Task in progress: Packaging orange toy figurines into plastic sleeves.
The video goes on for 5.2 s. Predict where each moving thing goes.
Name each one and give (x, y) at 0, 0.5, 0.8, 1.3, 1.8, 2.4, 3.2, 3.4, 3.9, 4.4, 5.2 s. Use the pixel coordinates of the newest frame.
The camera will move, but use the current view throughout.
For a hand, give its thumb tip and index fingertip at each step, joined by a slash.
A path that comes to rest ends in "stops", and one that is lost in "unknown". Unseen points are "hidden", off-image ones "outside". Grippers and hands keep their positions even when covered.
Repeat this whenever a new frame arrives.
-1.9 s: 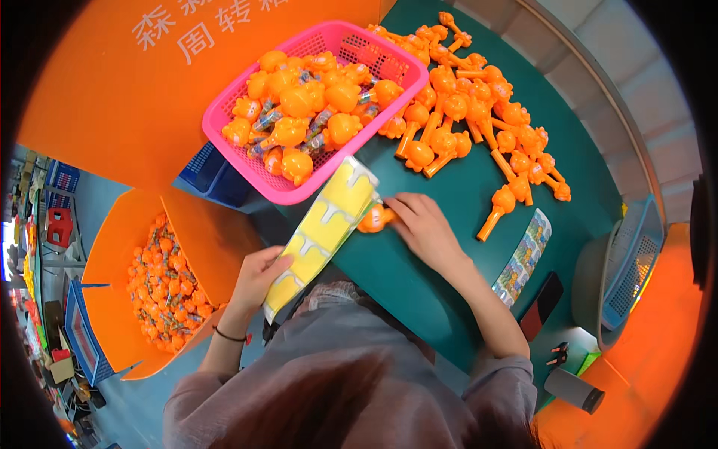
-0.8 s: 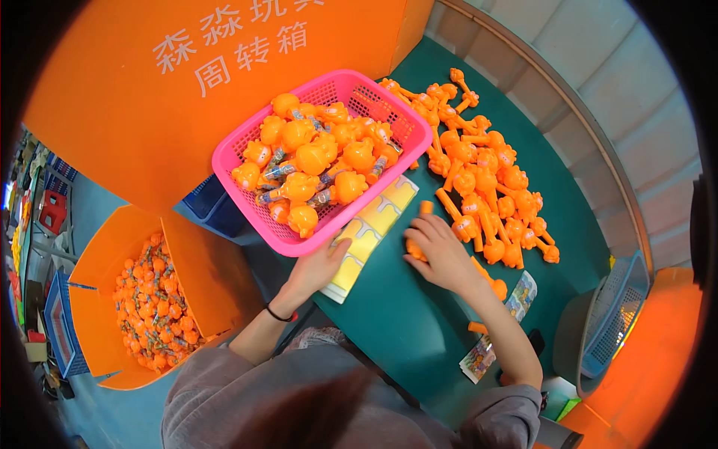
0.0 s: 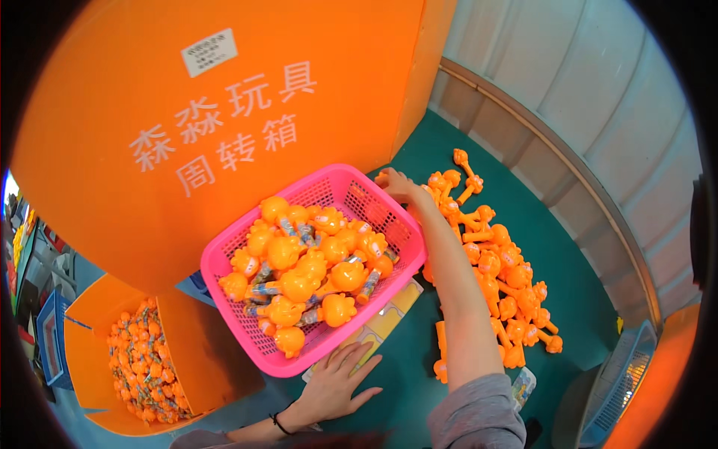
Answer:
printed cartoon sticker strip: (523, 387) (523, 387) (523, 387) (523, 387) (523, 387) (523, 387) outside outside outside (385, 441) outside
left hand: (380, 388)/(379, 357) (374, 381)/(376, 353) (372, 384)/(375, 355) (371, 382)/(376, 354) (374, 371)/(374, 344) outside/(433, 448) outside outside outside (392, 443)/(409, 412) outside
right hand: (372, 197)/(380, 180) (459, 261)/(458, 254) (449, 164)/(469, 152) (460, 261)/(457, 243) (491, 318)/(493, 291) outside/(476, 448) outside outside outside outside outside

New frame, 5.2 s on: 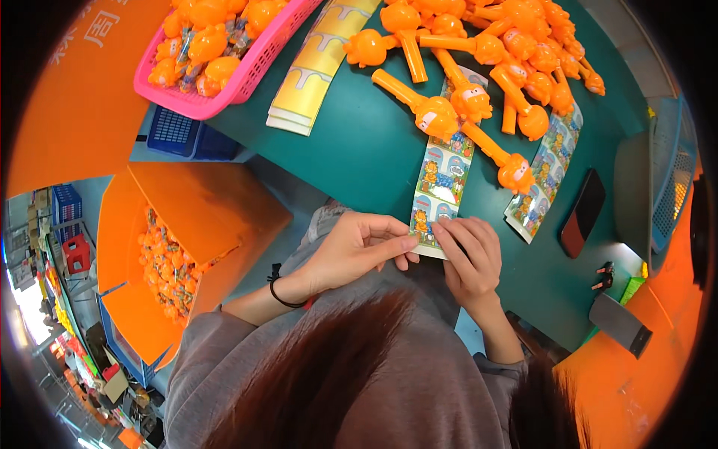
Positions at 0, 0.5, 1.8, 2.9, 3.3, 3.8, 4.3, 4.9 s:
printed cartoon sticker strip: (444, 174) (446, 171) (443, 173) (461, 162) stops
cartoon sticker label: (434, 221) (432, 225) (435, 221) (452, 240) (471, 213) (460, 185) (455, 129) (530, 101)
orange cat toy figurine: (525, 111) (525, 111) (525, 111) (525, 111) (525, 111) (525, 111) (529, 109) (517, 195)
orange cat toy figurine: (424, 109) (424, 109) (409, 120) (471, 56) stops
left hand: (412, 241)/(417, 244) (407, 252)/(417, 250) (398, 140)/(393, 92) (425, 218)/(437, 214) (430, 223)/(448, 223) (428, 195)/(439, 198) (422, 156)/(421, 128) (484, 196)/(482, 107)
right hand: (449, 247)/(441, 226) (424, 250)/(426, 240) (445, 226)/(444, 225) (474, 244)/(480, 247) (467, 244)/(462, 241) (450, 225)/(442, 214) (540, 133)/(550, 110) (538, 176)/(528, 178)

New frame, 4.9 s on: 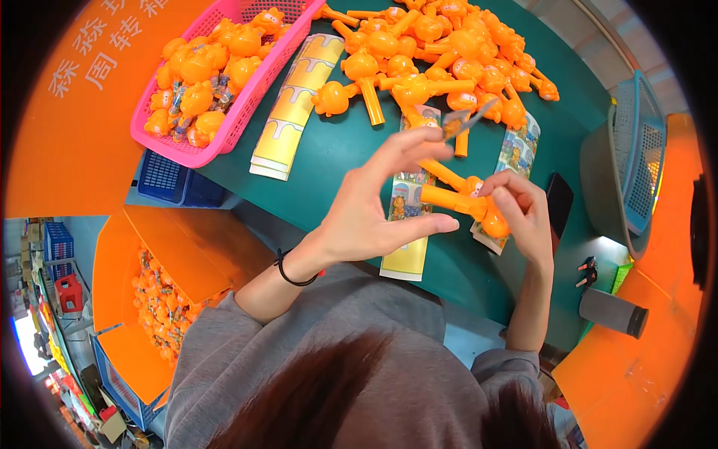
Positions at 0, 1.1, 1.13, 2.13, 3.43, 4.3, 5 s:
cartoon sticker label: (468, 120) (465, 231) (465, 232) (464, 232) (446, 220) (434, 176) (433, 190)
orange cat toy figurine: (477, 209) (487, 183) (485, 184) (483, 185) (470, 185) (460, 194) (451, 210)
left hand: (438, 213)/(425, 135) (438, 234)/(434, 226) (438, 233)/(434, 227) (436, 233)/(433, 226) (435, 232)/(413, 177) (413, 189)/(407, 178) (399, 185)/(397, 177)
right hand: (493, 187)/(485, 191) (512, 188)/(488, 151) (511, 188)/(488, 151) (509, 189)/(483, 150) (491, 186)/(481, 152) (474, 210)/(474, 170) (473, 217)/(446, 189)

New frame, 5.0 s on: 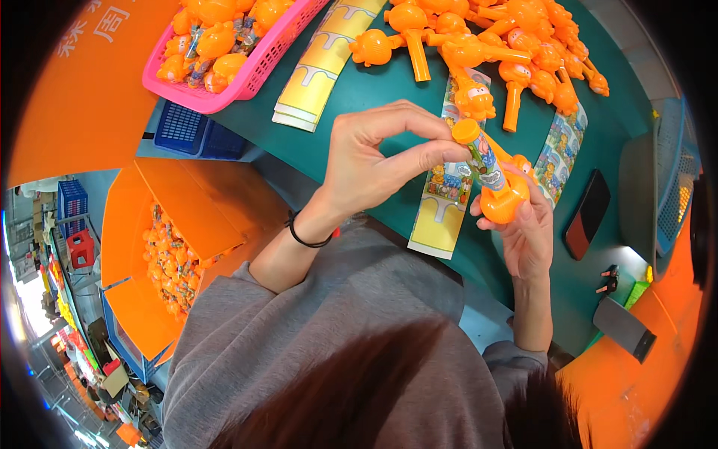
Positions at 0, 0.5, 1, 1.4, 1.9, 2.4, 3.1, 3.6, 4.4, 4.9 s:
printed cartoon sticker strip: (449, 180) (449, 180) (449, 180) (449, 180) (449, 180) (438, 156) (452, 151) (449, 163) (448, 168) (456, 171)
cartoon sticker label: (485, 163) (466, 144) (461, 171) (466, 170) hidden hidden hidden hidden hidden hidden
cartoon sticker label: (449, 183) (449, 183) (449, 183) (449, 183) (449, 183) (449, 183) (452, 167) (448, 176) (448, 179) (505, 173)
orange cat toy figurine: (498, 189) (488, 175) (500, 182) (501, 187) (462, 126) hidden hidden hidden hidden hidden
left hand: (450, 151)/(449, 142) (444, 140)/(450, 112) (464, 195)/(479, 139) (467, 188)/(481, 165) (402, 107)/(413, 101) (406, 167)/(389, 182) (434, 200)/(442, 199) (432, 207)/(438, 200) (426, 212)/(431, 202) (423, 227)/(435, 216)
right hand: (523, 201)/(494, 164) (507, 193)/(493, 153) (535, 186)/(504, 162) (533, 187)/(498, 168) (476, 211)/(478, 162) (437, 241)/(436, 234) (452, 206)/(455, 185) (450, 205)/(449, 190) (451, 193)/(453, 188) (519, 174)/(515, 169)

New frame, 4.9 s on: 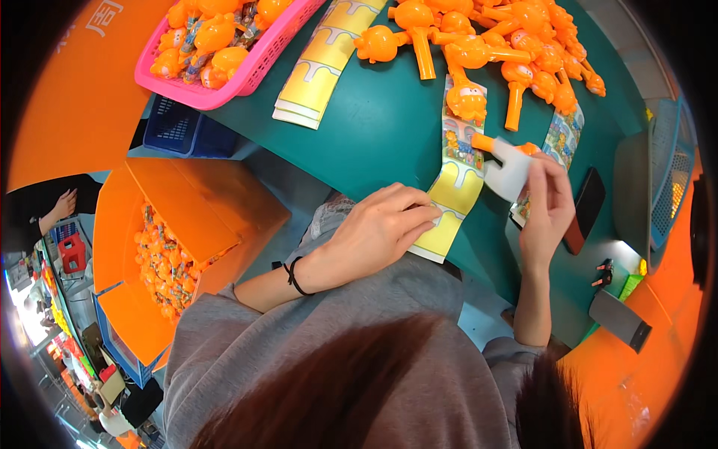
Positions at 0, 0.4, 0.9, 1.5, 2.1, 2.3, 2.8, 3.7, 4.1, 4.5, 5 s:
cartoon sticker label: (508, 171) (461, 176) (487, 100) (501, 201) (499, 220) (499, 218) (497, 217) (496, 219) (493, 218) (488, 211) (465, 180)
orange cat toy figurine: (510, 149) (510, 149) (518, 170) (534, 162) (518, 172) (518, 172) (515, 171) (514, 172) (511, 170) (510, 172) (510, 186)
left hand: (427, 225)/(439, 213) (440, 195)/(444, 197) (459, 178)/(447, 128) (460, 190)/(457, 174) (480, 224)/(470, 215) (482, 221)/(471, 210) (480, 220)/(470, 211) (478, 220)/(464, 210) (474, 223)/(461, 209) (479, 223)/(469, 180) (474, 201)/(474, 120)
right hand: (521, 172)/(516, 166) (470, 219)/(480, 206) (521, 193)/(531, 149) (557, 177)/(531, 140) (537, 170)/(517, 143) (533, 171)/(515, 145) (526, 167)/(514, 148) (527, 168)/(513, 149) (525, 168)/(512, 148) (520, 170)/(513, 151) (506, 204)/(533, 153)

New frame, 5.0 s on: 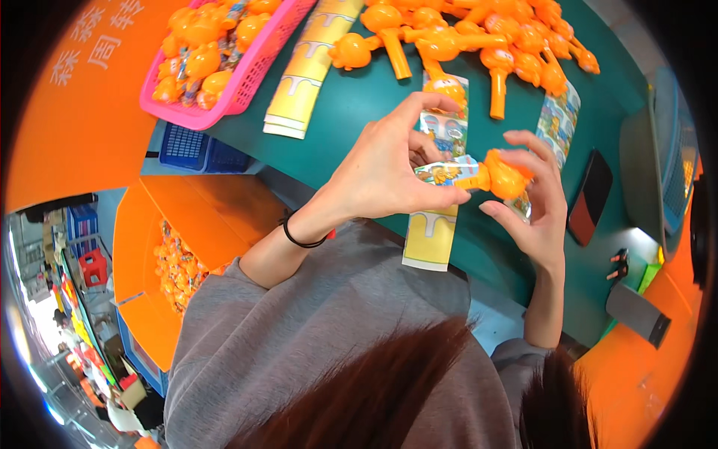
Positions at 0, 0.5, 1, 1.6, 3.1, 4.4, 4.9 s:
printed cartoon sticker strip: (440, 185) (440, 185) (440, 185) (440, 185) (439, 165) stops
cartoon sticker label: (447, 174) (473, 149) (471, 159) (442, 148) hidden hidden hidden
orange cat toy figurine: (496, 175) (502, 169) (492, 187) (471, 184) hidden hidden hidden
left hand: (457, 194)/(450, 113) (447, 174)/(436, 164) (441, 167)/(427, 156) (451, 170)/(448, 135) unknown
right hand: (494, 195)/(515, 138) (493, 194)/(514, 147) (507, 197)/(487, 161) (475, 212)/(481, 157) (461, 135)/(463, 94) (411, 273)/(417, 220) (437, 263)/(429, 236)

